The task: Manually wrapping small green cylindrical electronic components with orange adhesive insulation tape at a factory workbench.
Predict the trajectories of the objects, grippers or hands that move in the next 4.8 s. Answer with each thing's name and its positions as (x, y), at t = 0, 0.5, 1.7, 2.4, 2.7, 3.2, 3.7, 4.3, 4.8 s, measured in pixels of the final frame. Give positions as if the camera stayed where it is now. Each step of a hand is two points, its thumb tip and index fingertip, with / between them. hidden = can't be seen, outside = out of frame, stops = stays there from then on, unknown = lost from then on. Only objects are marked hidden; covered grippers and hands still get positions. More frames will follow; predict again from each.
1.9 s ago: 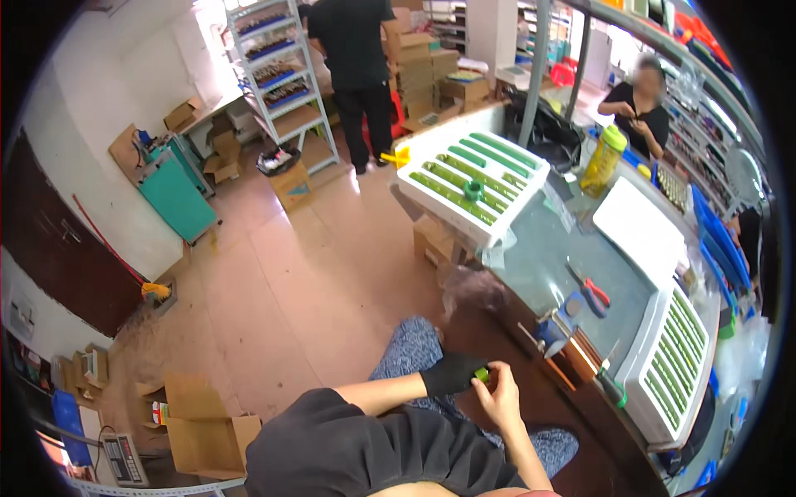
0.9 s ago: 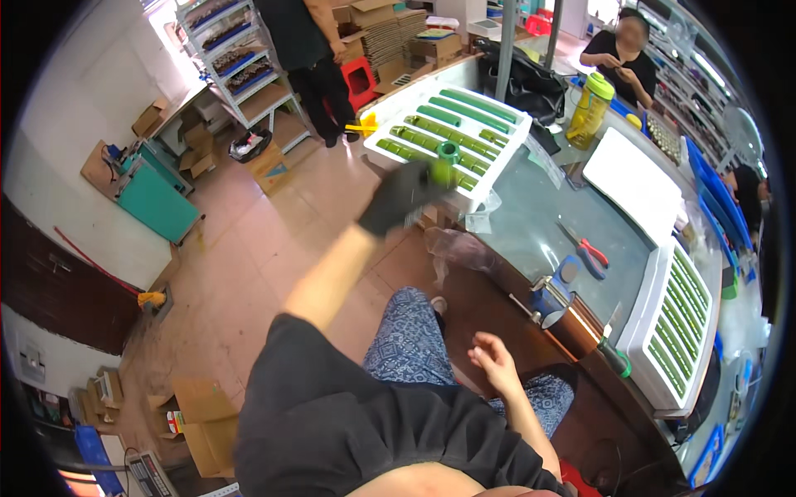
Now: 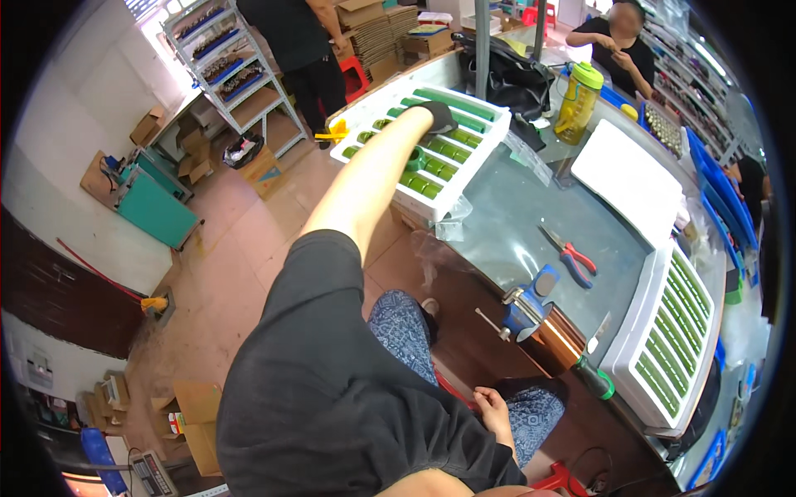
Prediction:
small green cylindrical component: (436, 145) (447, 132) hidden hidden hidden hidden hidden hidden hidden
small green cylindrical component: hidden hidden (516, 407) (501, 364) (503, 365) (502, 367) (501, 366) (506, 364) (509, 359)
left hand: (457, 130)/(444, 126) (430, 120)/(425, 113) (503, 349)/(511, 311) (489, 377)/(496, 350) (491, 378)/(497, 355) (487, 381)/(498, 359) (492, 379)/(499, 358) (492, 375)/(502, 359) (491, 358)/(507, 355)
right hand: (477, 395)/(476, 390) (484, 393)/(481, 389) (529, 401)/(521, 394) (516, 358)/(508, 352) (517, 357)/(507, 355) (517, 359)/(501, 358) (516, 383)/(508, 371) (498, 375)/(503, 366) (492, 374)/(508, 363)

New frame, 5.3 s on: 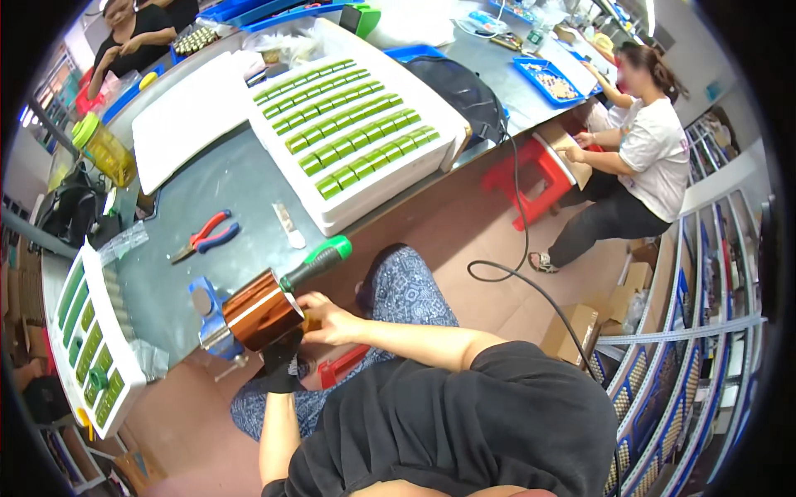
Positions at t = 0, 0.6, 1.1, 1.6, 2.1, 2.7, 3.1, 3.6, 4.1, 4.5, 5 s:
small green cylindrical component: hidden hidden (314, 338) (317, 336) (320, 334) (325, 333) (323, 335) (309, 344) (315, 352) (317, 357) (321, 354)
thin metal blade with white grip: (289, 225) (289, 225) (289, 225) (289, 225) (289, 225) (289, 225) (289, 225) (289, 225) (298, 229) (375, 313) (316, 370)
wide roll of orange insulation tape: (262, 311) (258, 312) (252, 302) (253, 302) (274, 272) (280, 275) (278, 281) (274, 285) stops
left hand: (297, 335)/(290, 321) (316, 334)/(315, 323) (314, 346)/(315, 340) (310, 350)/(310, 340) (324, 349)/(315, 341) (328, 348)/(315, 334) (330, 345)/(311, 334) (314, 344)/(299, 336) (319, 357)/(318, 352) stops
right hand: (308, 342)/(306, 327) (324, 349)/(324, 337) (324, 354)/(320, 338) (322, 355)/(319, 346) (329, 343)/(325, 335) (335, 343)/(331, 335) (339, 348)/(335, 337) (349, 309)/(344, 306) (317, 245)/(318, 229) (388, 313)/(385, 305) (332, 357)/(326, 355)

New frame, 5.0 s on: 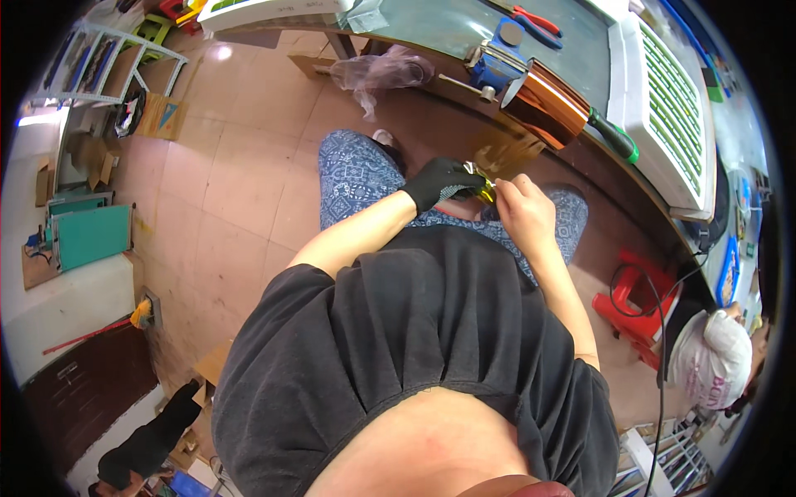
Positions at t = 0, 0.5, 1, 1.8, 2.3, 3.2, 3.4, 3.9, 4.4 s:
small green cylindrical component: (476, 181) (478, 181) (478, 186) (476, 177) (487, 194) (500, 191) stops
thin metal blade with white grip: (491, 183) hidden hidden (589, 88) stops
left hand: (476, 179)/(481, 180) (478, 171)/(476, 179) (478, 177)/(474, 183) (473, 177)/(475, 179) (480, 195)/(481, 191) (486, 191)/(486, 184) (487, 187)/(488, 183) (485, 169)/(491, 170) (490, 179)/(491, 171)
right hand: (501, 192)/(502, 185) (498, 187)/(497, 179) (495, 187)/(496, 183) (567, 169)/(575, 155) (530, 188)/(521, 187) (490, 205)/(505, 180) (490, 202)/(508, 182) (509, 195)/(515, 185) (493, 198)/(511, 180)

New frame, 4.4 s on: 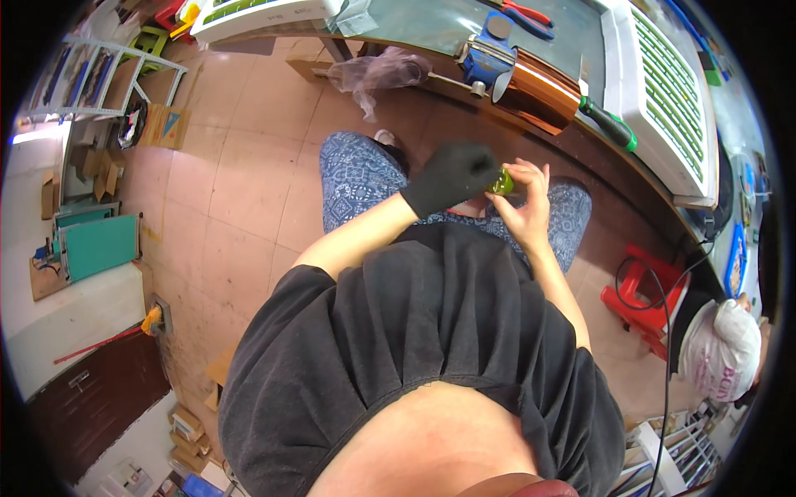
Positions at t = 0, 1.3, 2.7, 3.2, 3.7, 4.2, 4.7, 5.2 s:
small green cylindrical component: (501, 183) (493, 211) (498, 178) (506, 197) (500, 202) (497, 207) (503, 208) (501, 189)
left hand: (490, 175)/(490, 167) (489, 209)/(489, 194) (501, 204)/(514, 179) (498, 196)/(507, 171) (493, 210)/(500, 189) (486, 207)/(494, 190) (485, 204)/(488, 194) (486, 187)/(489, 180)
right hand: (493, 194)/(510, 175) (497, 224)/(488, 198) (488, 202)/(488, 143) (519, 212)/(494, 173) (512, 217)/(483, 177) (513, 213)/(479, 182) (518, 212)/(484, 191) (493, 204)/(494, 173)

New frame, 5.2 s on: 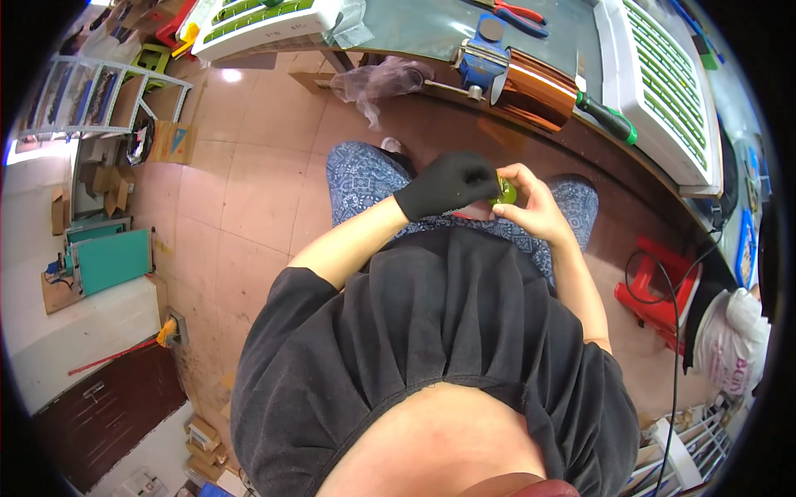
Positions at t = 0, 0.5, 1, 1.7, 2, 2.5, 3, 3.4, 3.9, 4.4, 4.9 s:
small green cylindrical component: (504, 191) (507, 174) (507, 172) (498, 185) (496, 193) (497, 194) (498, 189) (488, 171) (481, 168) (474, 169) (428, 141)
left hand: (489, 190)/(491, 183) (495, 173)/(495, 168) (496, 176)/(496, 166) (487, 203)/(487, 195) (485, 183)/(482, 173) (495, 194)/(490, 179) (497, 192)/(501, 176) (490, 178)/(497, 154) (482, 173)/(486, 166) (484, 177)/(483, 164) (436, 151)/(434, 134)
right hand: (497, 207)/(496, 176) (498, 186)/(506, 158) (523, 166)/(503, 154) (517, 175)/(492, 171) (516, 181)/(489, 172) (504, 194)/(494, 172) (500, 191)/(503, 177) (501, 189)/(503, 173) (488, 186)/(498, 170) (483, 182)/(491, 163) (460, 154)/(452, 132)

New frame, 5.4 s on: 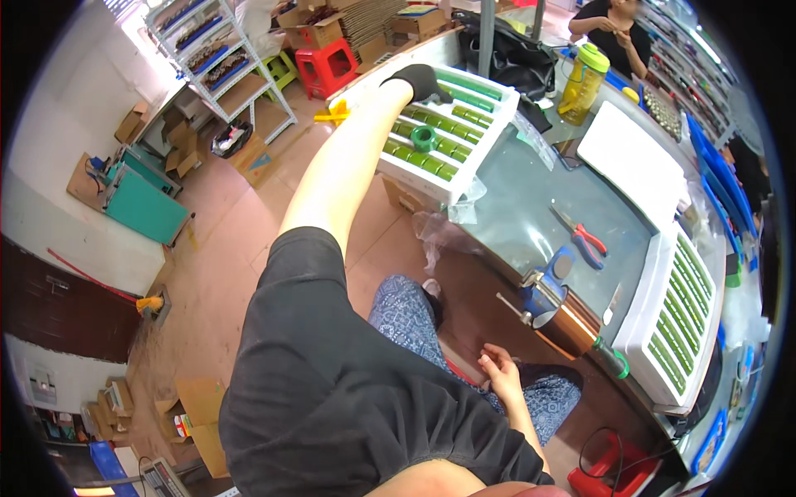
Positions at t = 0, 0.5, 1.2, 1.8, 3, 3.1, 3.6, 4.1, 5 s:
small green cylindrical component: hidden hidden (414, 77) (503, 379) (517, 346) (517, 347) (517, 344) (501, 340) (518, 346)
left hand: (452, 102)/(427, 94) (447, 103)/(435, 103) (410, 80)/(406, 74) (490, 345)/(497, 315) (510, 359)/(515, 342) (509, 358)/(513, 344) (498, 354)/(507, 333) (497, 352)/(503, 333) (510, 357)/(515, 345)
right hand: (484, 358)/(486, 347) (481, 361)/(482, 353) (482, 370)/(483, 363) (514, 378)/(505, 370) (527, 340)/(520, 336) (526, 340)/(518, 337) (531, 339)/(513, 340) (527, 349)/(511, 340) (509, 358)/(514, 350)

